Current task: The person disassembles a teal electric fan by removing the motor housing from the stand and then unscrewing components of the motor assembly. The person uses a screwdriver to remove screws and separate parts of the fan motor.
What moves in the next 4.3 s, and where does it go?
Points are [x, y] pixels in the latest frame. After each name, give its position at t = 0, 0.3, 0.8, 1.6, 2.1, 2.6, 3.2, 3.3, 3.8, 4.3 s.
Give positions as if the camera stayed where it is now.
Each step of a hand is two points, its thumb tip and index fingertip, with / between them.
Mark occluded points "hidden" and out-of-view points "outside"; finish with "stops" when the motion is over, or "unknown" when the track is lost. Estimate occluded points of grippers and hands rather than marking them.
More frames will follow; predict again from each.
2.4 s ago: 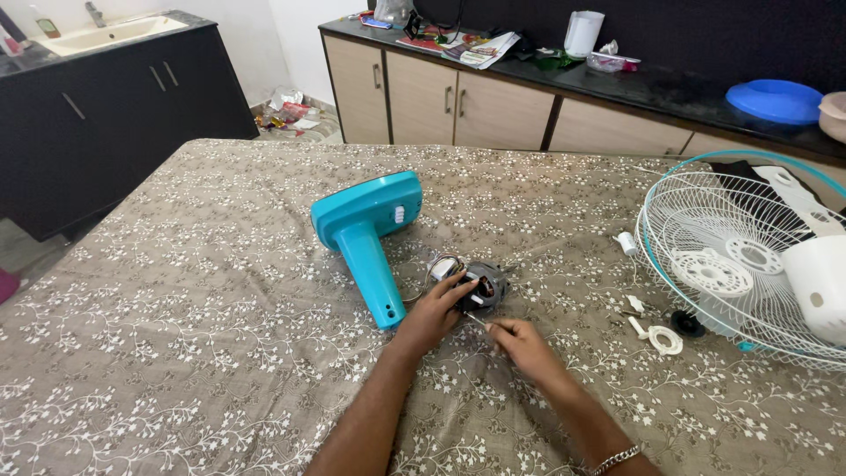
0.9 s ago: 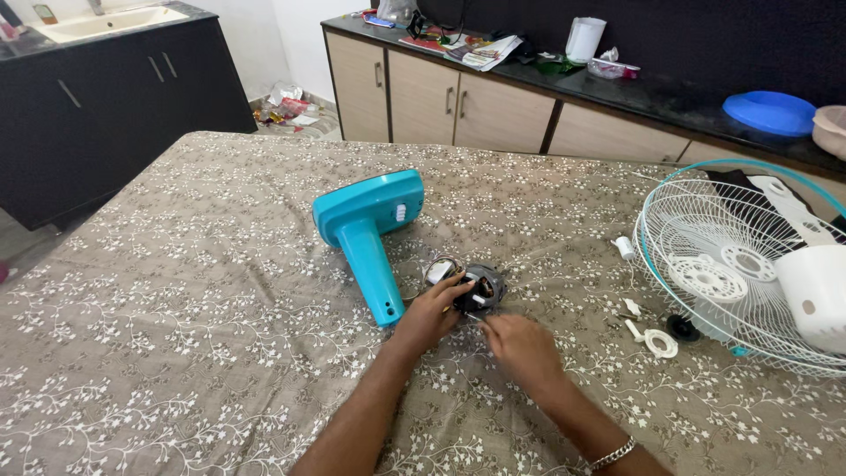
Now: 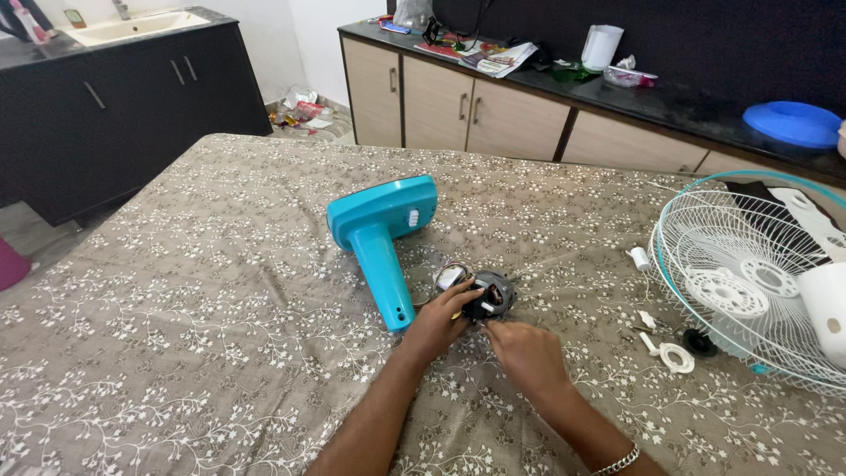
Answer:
green-handled screwdriver: [486, 325] [491, 328] [489, 328] [496, 334] [494, 330] [498, 331] [497, 332] [497, 331] [507, 327] [507, 353]
right hand: [485, 333]/[491, 330] [494, 334]/[504, 347] [489, 335]/[498, 337] [496, 336]/[504, 334] [503, 338]/[499, 331] [502, 336]/[505, 341] [500, 337]/[502, 335] [500, 338]/[502, 332] [498, 330]/[488, 320] [502, 336]/[489, 340]

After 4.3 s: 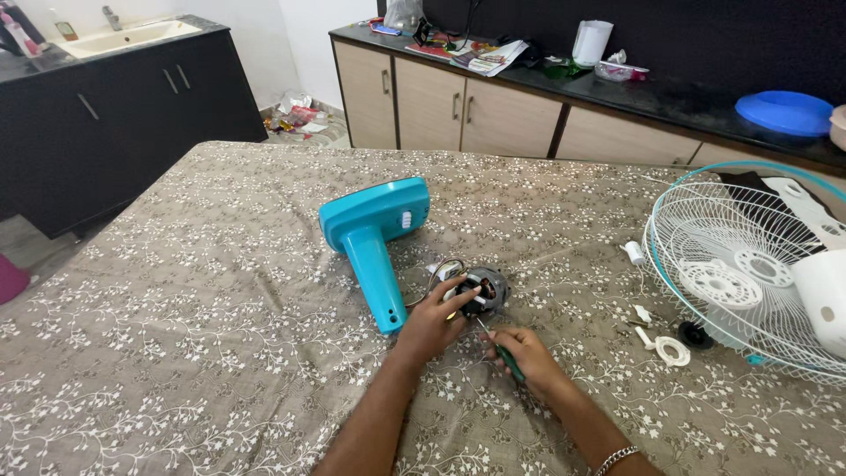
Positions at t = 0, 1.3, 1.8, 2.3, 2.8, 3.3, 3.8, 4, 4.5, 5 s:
left hand: [462, 322]/[478, 289] [471, 330]/[480, 293] stops

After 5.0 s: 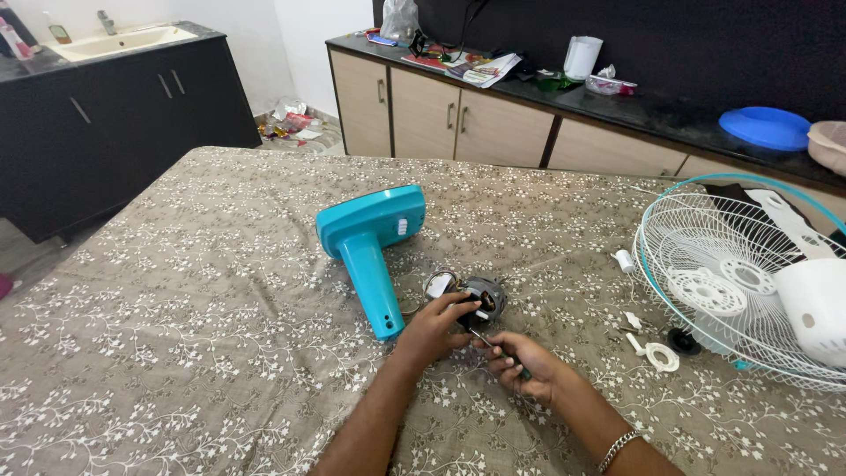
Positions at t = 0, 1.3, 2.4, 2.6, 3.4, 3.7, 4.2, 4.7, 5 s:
green-handled screwdriver: [501, 353] [491, 338] [492, 337] [489, 335] [493, 338] hidden hidden hidden hidden
right hand: [493, 339]/[479, 345] [490, 340]/[490, 334] [490, 341]/[491, 335] [488, 340]/[496, 345] [479, 337]/[484, 331] [479, 338]/[484, 332] [474, 339]/[485, 329] stops

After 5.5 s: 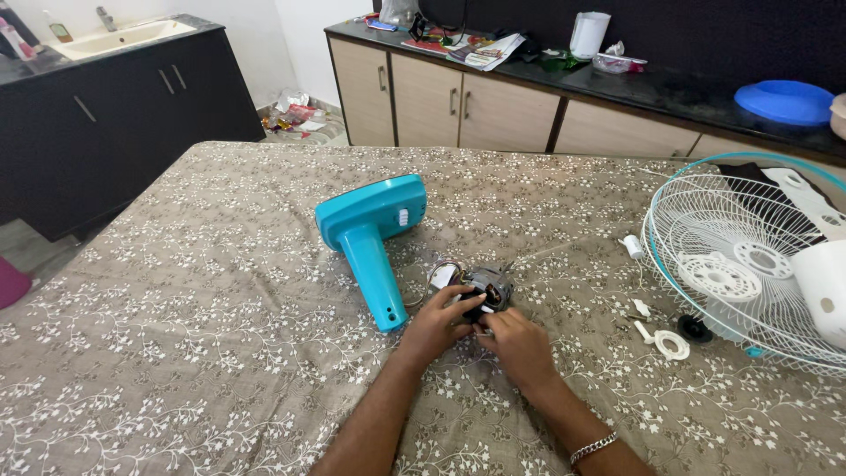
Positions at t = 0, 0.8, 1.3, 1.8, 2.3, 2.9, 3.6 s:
small metal screw: hidden hidden hidden hidden [489, 331] [625, 319] hidden
right hand: [479, 338]/[486, 323] [478, 336]/[485, 321] [478, 338]/[484, 321] [480, 332]/[488, 320] [488, 340]/[492, 325] [627, 321]/[632, 317] [518, 328]/[522, 306]

